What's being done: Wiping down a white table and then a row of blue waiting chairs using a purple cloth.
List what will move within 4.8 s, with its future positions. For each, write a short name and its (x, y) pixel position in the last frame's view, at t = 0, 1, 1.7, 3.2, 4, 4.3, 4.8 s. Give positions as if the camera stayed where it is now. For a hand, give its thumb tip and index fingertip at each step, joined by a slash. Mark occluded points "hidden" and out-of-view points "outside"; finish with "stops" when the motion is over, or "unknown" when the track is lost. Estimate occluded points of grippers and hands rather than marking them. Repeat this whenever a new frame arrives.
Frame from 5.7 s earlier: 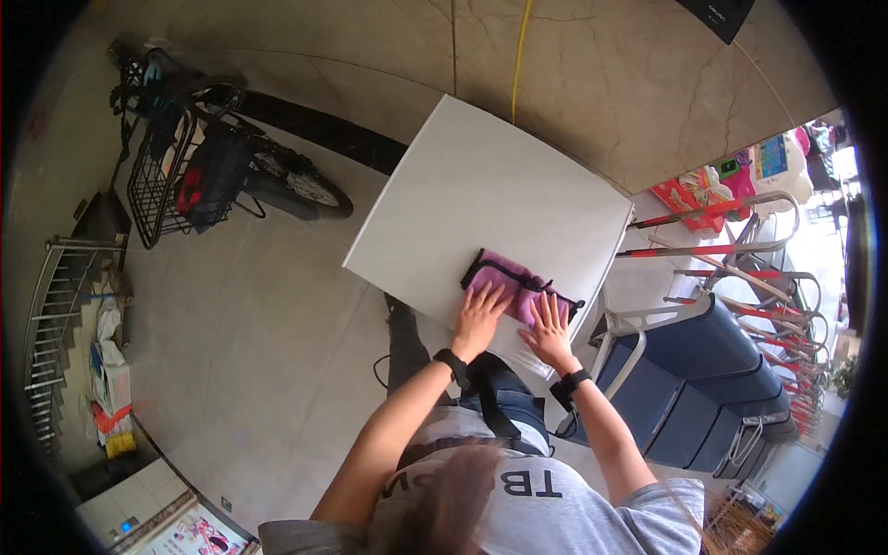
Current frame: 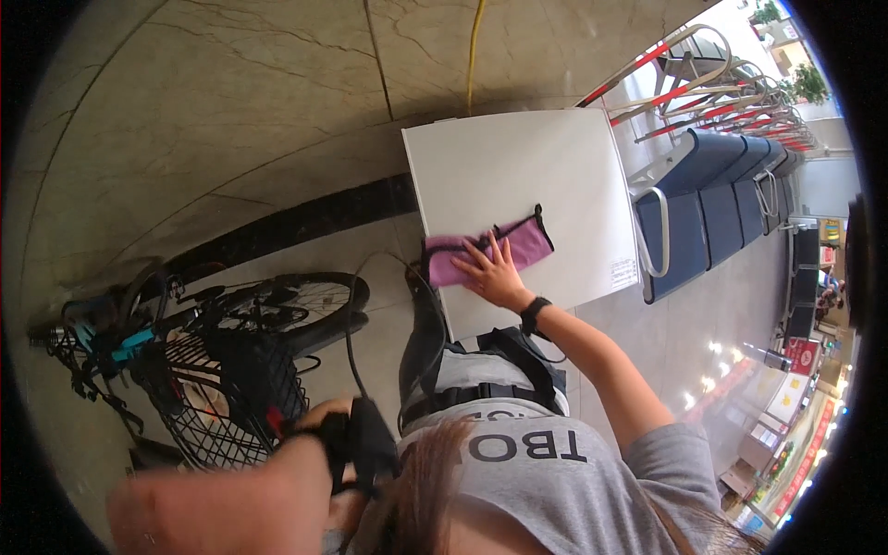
purple cloth with black trim: (487, 250) (459, 169) (496, 199) (499, 300) (488, 248) (498, 211) (572, 274)
right hand: (467, 286)/(454, 258) (447, 169)/(453, 136) (505, 215)/(502, 183) (527, 316)/(517, 290) (511, 269)/(499, 239) (525, 214)/(512, 196) (596, 282)/(584, 268)

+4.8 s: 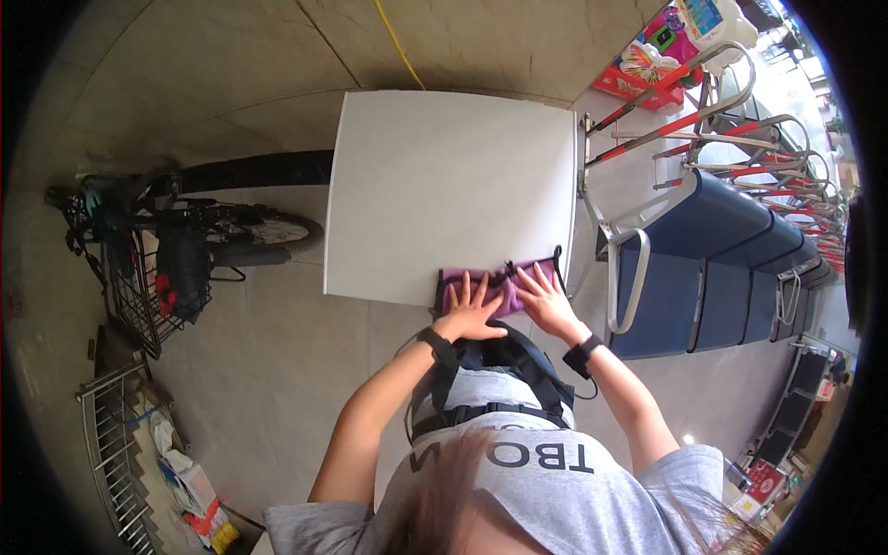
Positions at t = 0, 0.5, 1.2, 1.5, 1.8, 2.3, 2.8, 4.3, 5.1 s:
purple cloth with black trim: (499, 289) (496, 236) (480, 295) (489, 280) (505, 234) (518, 272) (514, 239) (506, 246) (422, 286)
left hand: (503, 338)/(503, 292) (483, 264)/(497, 233) (459, 326)/(476, 298) (474, 316)/(487, 286) (497, 271)/(506, 238) (511, 307)/(518, 278) (514, 274)/(515, 244) (498, 283)/(500, 249) (395, 311)/(409, 287)
right hand: (525, 307)/(515, 287) (515, 259)/(510, 233) (509, 319)/(495, 293) (522, 297)/(505, 274) (535, 247)/(520, 224) (552, 287)/(535, 270) (548, 244)/(529, 228) (538, 254)/(522, 232) (455, 304)/(439, 283)

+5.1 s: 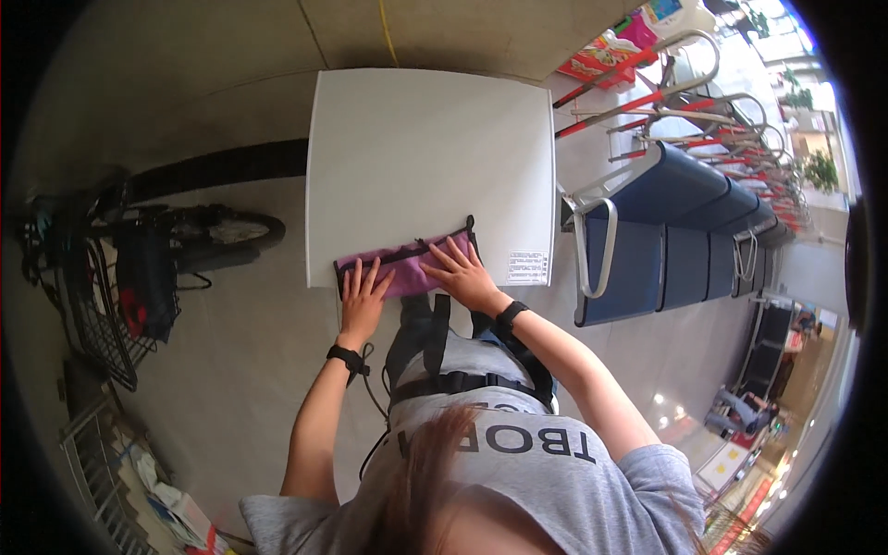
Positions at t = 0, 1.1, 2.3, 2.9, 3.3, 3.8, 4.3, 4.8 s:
purple cloth with black trim: (407, 268) (433, 242) (444, 251) (437, 253) (435, 250) (450, 218) (485, 258) (499, 209)
left hand: (379, 298)/(393, 270) (401, 268)/(421, 242) (408, 272)/(434, 250) (418, 278)/(429, 246) (419, 280)/(427, 249) (432, 263)/(444, 224) (470, 303)/(483, 270) (495, 247)/(500, 221)
right hand: (442, 283)/(424, 263) outside outside (460, 265)/(456, 235) (458, 287)/(447, 253) (493, 238)/(483, 217) (521, 279)/(514, 259) (522, 208)/(512, 191)

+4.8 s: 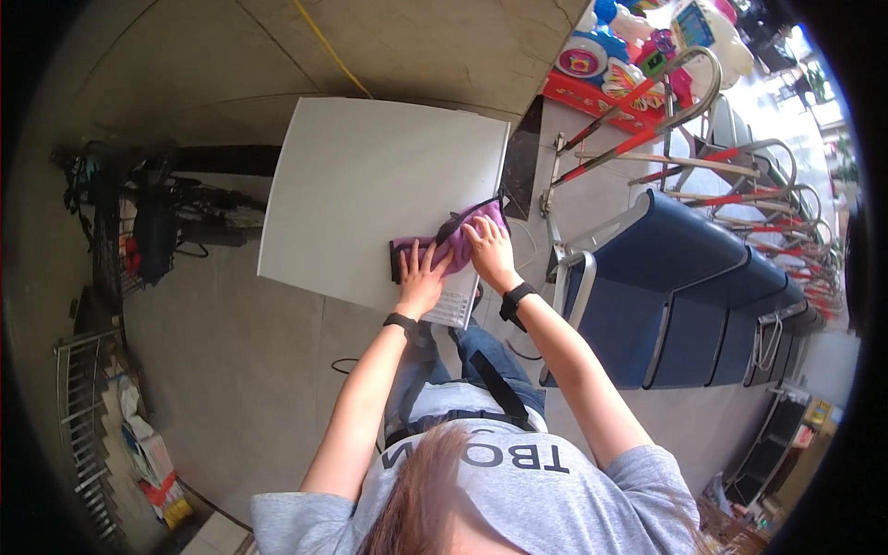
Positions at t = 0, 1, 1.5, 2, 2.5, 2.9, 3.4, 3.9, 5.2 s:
purple cloth with black trim: (450, 243) (428, 287) (377, 281) (380, 283) (375, 272) (370, 225) (330, 270) (331, 266) (128, 267)
left hand: (443, 281)/(450, 255) (391, 308)/(414, 291) (344, 301)/(360, 281) (348, 300)/(366, 283) (351, 293)/(363, 272) (346, 246)/(364, 226) (316, 291)/(332, 275) (315, 284)/(331, 272) (136, 296)/(129, 275)
right hand: (474, 246)/(465, 227) (457, 311)/(453, 288) (395, 312)/(392, 282) (404, 302)/(400, 285) (392, 282)/(394, 269) (389, 234)/(387, 215) (340, 285)/(339, 261) (346, 272)/(348, 257) (135, 265)/(120, 266)

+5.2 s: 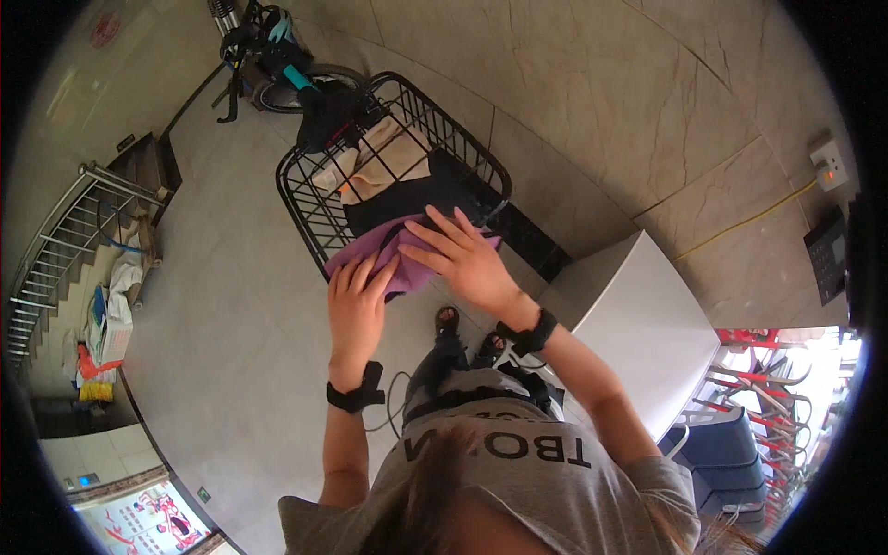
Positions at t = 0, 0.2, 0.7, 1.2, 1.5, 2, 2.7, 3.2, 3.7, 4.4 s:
purple cloth with black trim: (405, 253) (407, 219) (409, 236) (423, 181) (426, 208) (448, 212) (699, 3) (672, 60) (727, 23) (629, 128)
left hand: (375, 292)/(391, 260) (365, 250)/(396, 214) (370, 272)/(394, 248) (366, 196)/(416, 179) (357, 227)/(409, 209) (387, 238)/(446, 223) outside (618, 53)/(661, 56) (677, 8)/(709, 3) (583, 127)/(617, 124)
right hand: (438, 268)/(408, 248) (449, 224)/(420, 204) (422, 283)/(394, 250) (466, 215)/(446, 172) (478, 251)/(464, 206) (533, 238)/(516, 193) (767, 74)/(754, 32) (690, 98)/(693, 73) (762, 66)/(762, 31) (658, 155)/(654, 128)

